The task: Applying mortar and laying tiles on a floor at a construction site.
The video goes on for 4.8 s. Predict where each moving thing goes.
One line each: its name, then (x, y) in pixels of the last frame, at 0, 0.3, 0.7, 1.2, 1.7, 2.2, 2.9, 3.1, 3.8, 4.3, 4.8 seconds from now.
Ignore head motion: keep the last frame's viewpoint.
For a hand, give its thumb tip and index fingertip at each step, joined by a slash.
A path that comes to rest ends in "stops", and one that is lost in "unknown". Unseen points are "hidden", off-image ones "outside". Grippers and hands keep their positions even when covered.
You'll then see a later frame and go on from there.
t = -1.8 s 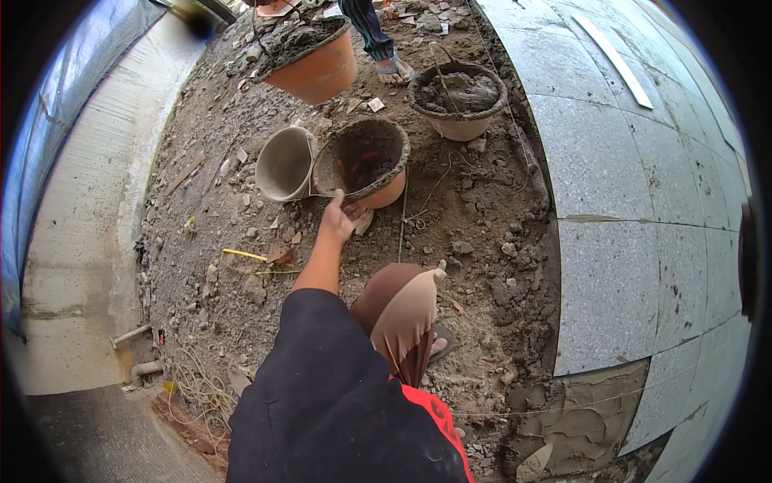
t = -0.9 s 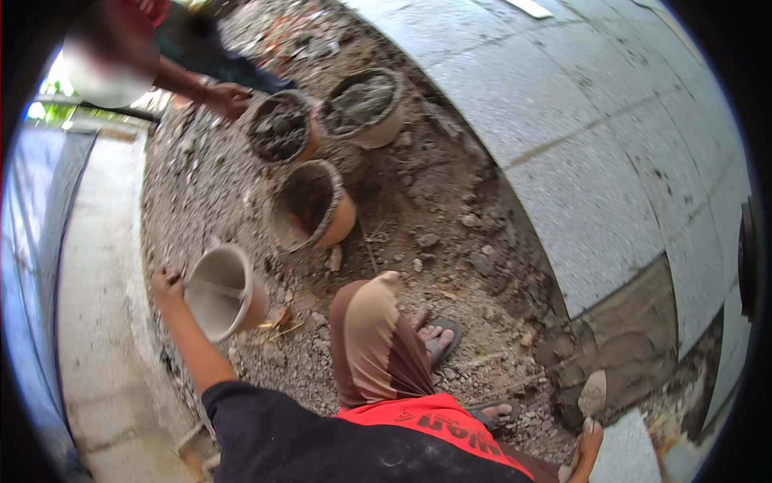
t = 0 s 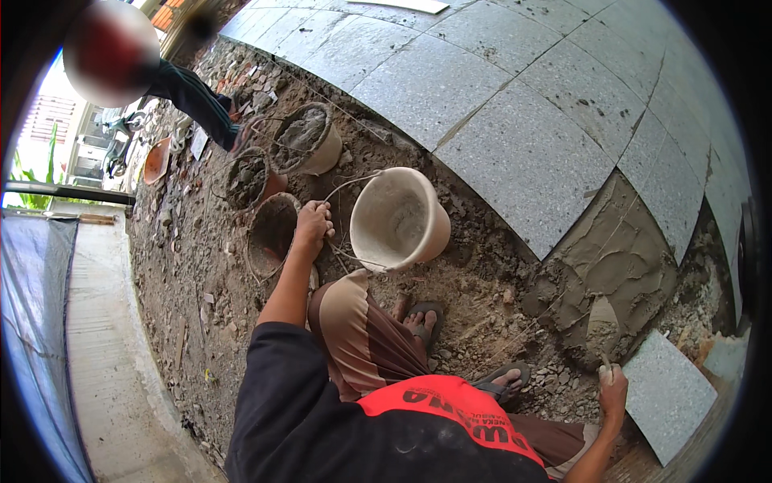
beige bucket with wire handle: (398, 220) (409, 236) (399, 233) (449, 251) (437, 251) (449, 263) (482, 261) (487, 260) (487, 258) (499, 257) (485, 266)
trowel with wooden handle: (602, 332) (594, 328) (575, 323) (506, 264) (451, 275) (460, 293) (576, 323) (598, 271) (661, 320) (635, 324) (511, 280)
left hand: (326, 204)/(329, 205) (364, 225)/(365, 229) (387, 200)/(379, 204) (437, 214)/(426, 213) (462, 227)/(454, 226) (451, 220)/(447, 220) (448, 207)/(442, 210) (452, 205)/(446, 208) (452, 206)/(443, 208) (480, 208)/(470, 208) (499, 241)/(494, 237)
right hand: (605, 367)/(609, 376) (595, 368)/(598, 377) (581, 363)/(590, 364) (530, 312)/(535, 295) (455, 293)/(456, 290) (460, 312)/(460, 299) (572, 356)/(579, 349) (594, 308)/(596, 308) (651, 340)/(653, 341) (619, 355)/(623, 358) (515, 296)/(519, 292)

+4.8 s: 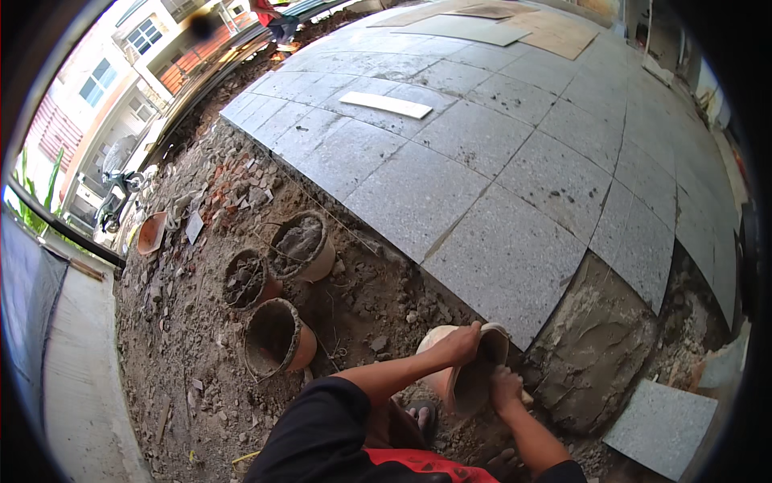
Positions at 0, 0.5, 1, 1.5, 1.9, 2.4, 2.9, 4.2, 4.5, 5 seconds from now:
beige bucket with wire handle: (468, 366) (456, 371) (447, 357) (432, 354) (430, 355) (458, 364) (455, 369) (463, 363) (446, 363) (450, 356)
trowel with wooden handle: (492, 368) (461, 395) (498, 372) (626, 337) (610, 324) (586, 386) (475, 371) (515, 353) (580, 305) (613, 294)
left hand: (478, 337)/(474, 335) (469, 344)/(468, 342) (429, 311)/(424, 313) (413, 306)/(412, 301) (412, 307)/(410, 304) (455, 329)/(451, 323) (469, 340)/(468, 336) (450, 325)/(449, 318) (442, 327)/(439, 322) (438, 317)/(431, 318)
right hand: (498, 381)/(501, 377) (452, 409)/(453, 385) (521, 412)/(521, 404) (622, 365)/(625, 364) (612, 349)/(612, 351) (601, 420)/(602, 416) (486, 378)/(487, 378) (530, 392)/(532, 388) (577, 322)/(578, 327) (606, 302)/(602, 312)

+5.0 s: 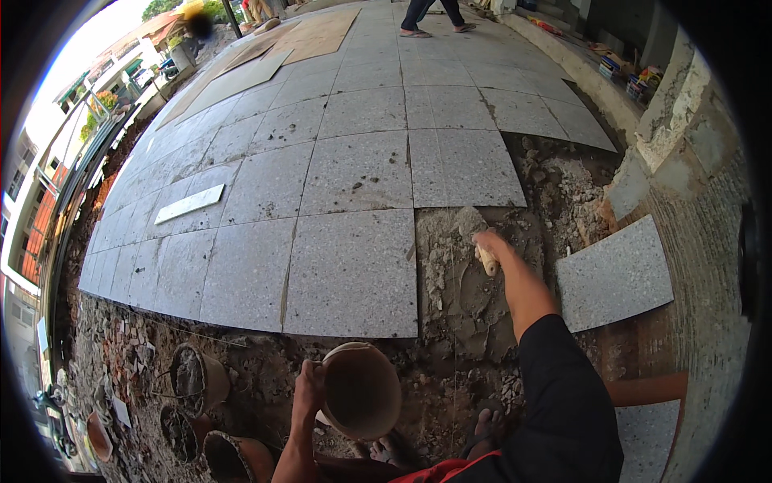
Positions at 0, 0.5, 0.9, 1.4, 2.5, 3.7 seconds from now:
trowel with wooden handle: (474, 228) (525, 253) (449, 216) (484, 206) (533, 215) (433, 235)
left hand: (322, 368)/(319, 372) (312, 368)/(311, 371) (315, 371)/(311, 375) (314, 371)/(311, 375) (309, 370)/(305, 374) (299, 362)/(297, 371)
right hand: (473, 239)/(475, 250) (526, 267)/(528, 270) (476, 235)/(477, 229) (504, 226)/(504, 222) (549, 229)/(550, 230) (430, 241)/(436, 232)

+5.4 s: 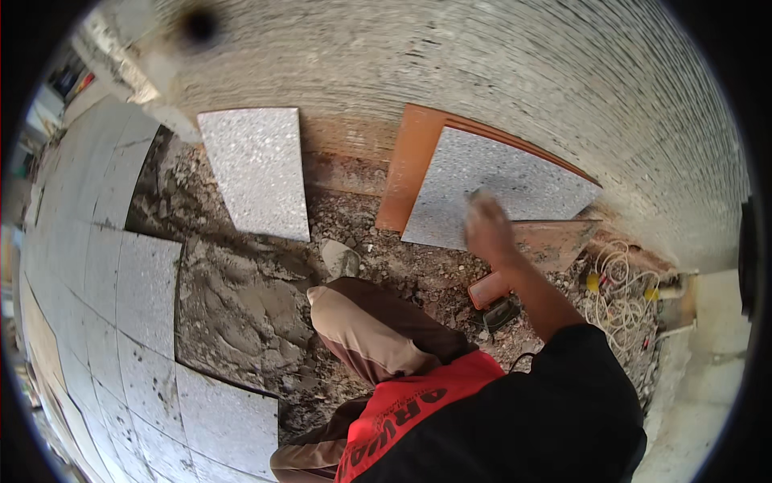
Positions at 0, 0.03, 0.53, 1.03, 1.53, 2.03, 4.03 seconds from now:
cut gray tile piece with brown back: (552, 243) (552, 243) (530, 239) (533, 291) (522, 297) stops
large square gray speckled tile: (495, 187) (495, 187) (495, 187) (495, 187) (495, 187) (499, 194) (361, 317)
left hand: (236, 464)/(232, 463) (233, 462)/(229, 461) (214, 478)/(209, 478) outside/(224, 482) (219, 469)/(211, 467) (218, 477)/(210, 476) (327, 386)/(263, 375)
right hand: (472, 218)/(466, 203) (487, 208)/(486, 193) (529, 235)/(527, 219) (518, 320)/(511, 307) (514, 304)/(520, 288) (574, 193)/(580, 194) (457, 282)/(451, 283)

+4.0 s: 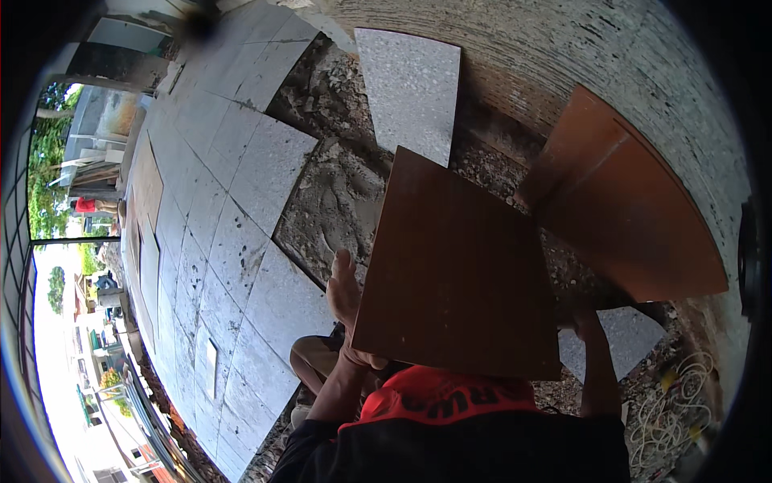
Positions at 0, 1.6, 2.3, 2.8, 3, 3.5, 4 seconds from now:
large square gray speckled tile: (456, 275) (456, 232) (300, 206) (336, 230) (361, 224) (385, 202) (379, 198)
left hand: (382, 322)/(329, 283) (377, 219)/(365, 207) (314, 273)/(306, 258) (316, 293)/(317, 295) (335, 287)/(330, 289) (354, 252)/(348, 255) (349, 249)/(347, 252)
right hand: (562, 293)/(558, 290) (579, 115)/(546, 98) (296, 216)/(289, 137) (382, 152)/(402, 162) (418, 155)/(432, 160) (450, 143)/(462, 148) (439, 140)/(455, 145)

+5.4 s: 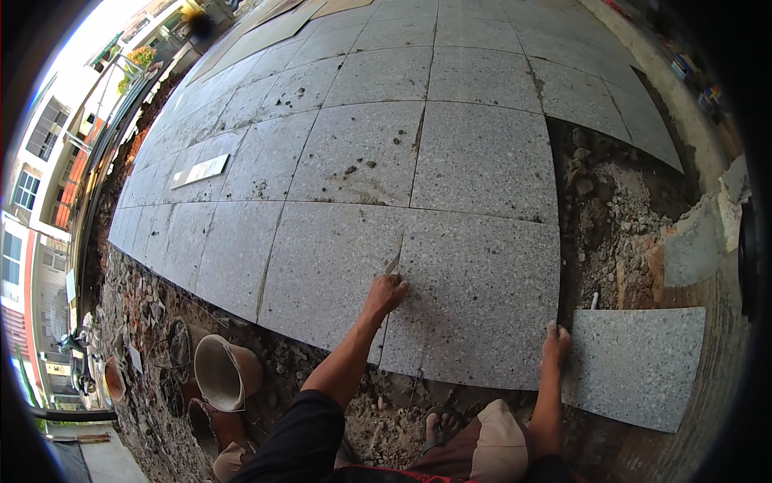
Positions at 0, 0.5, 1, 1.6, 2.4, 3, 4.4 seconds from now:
large square gray speckled tile: (475, 298) (478, 302) (466, 297) (458, 308) stops
left hand: (407, 284)/(399, 285) (408, 282)/(397, 286) (403, 283)/(393, 283) (429, 296)/(420, 267) (369, 339)/(382, 324) (363, 368)/(377, 360) outside
right hand: (554, 324)/(551, 329) (550, 325)/(556, 321) (548, 317)/(554, 314) (470, 290)/(486, 256) (483, 410)/(485, 410) (464, 456)/(470, 451) (463, 333)/(471, 318)

